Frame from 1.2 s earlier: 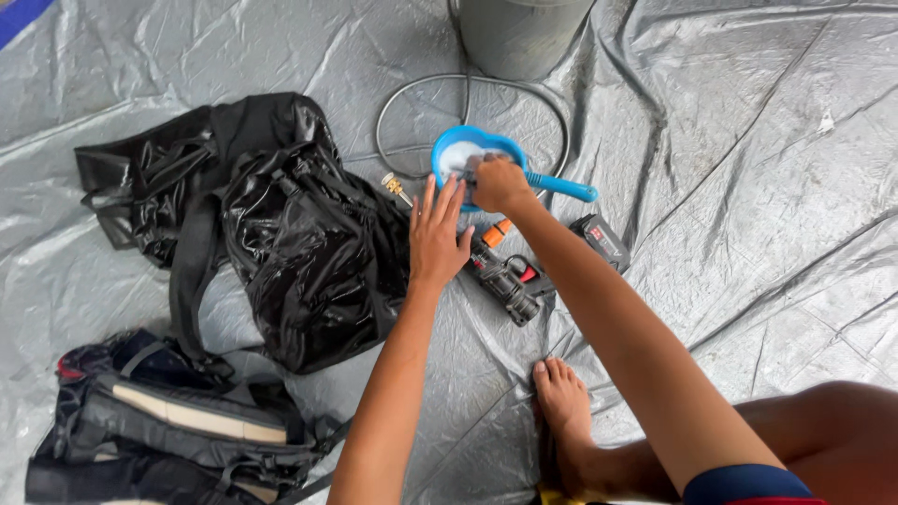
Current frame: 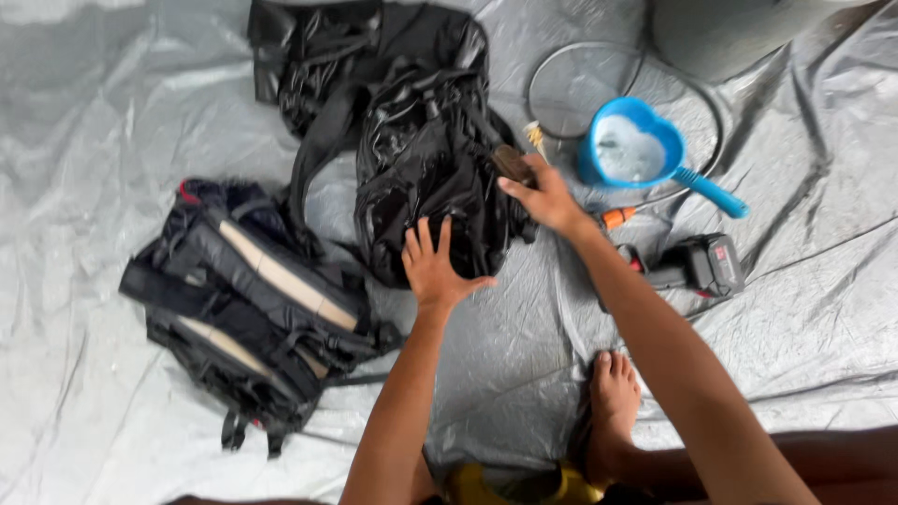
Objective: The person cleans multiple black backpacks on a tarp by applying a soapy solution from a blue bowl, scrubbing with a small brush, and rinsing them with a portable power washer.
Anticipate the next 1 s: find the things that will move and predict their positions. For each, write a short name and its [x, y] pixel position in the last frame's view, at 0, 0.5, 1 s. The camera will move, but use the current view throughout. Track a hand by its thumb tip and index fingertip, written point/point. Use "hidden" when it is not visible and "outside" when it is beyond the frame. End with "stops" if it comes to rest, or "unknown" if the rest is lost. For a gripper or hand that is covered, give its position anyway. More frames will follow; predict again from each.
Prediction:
small wooden scrub brush: [515, 167] [478, 232] [482, 238]
left hand: [494, 286]/[446, 219] [426, 265]/[409, 259] [420, 264]/[414, 269]
right hand: [500, 179]/[514, 164] [474, 250]/[487, 223] [488, 253]/[490, 230]

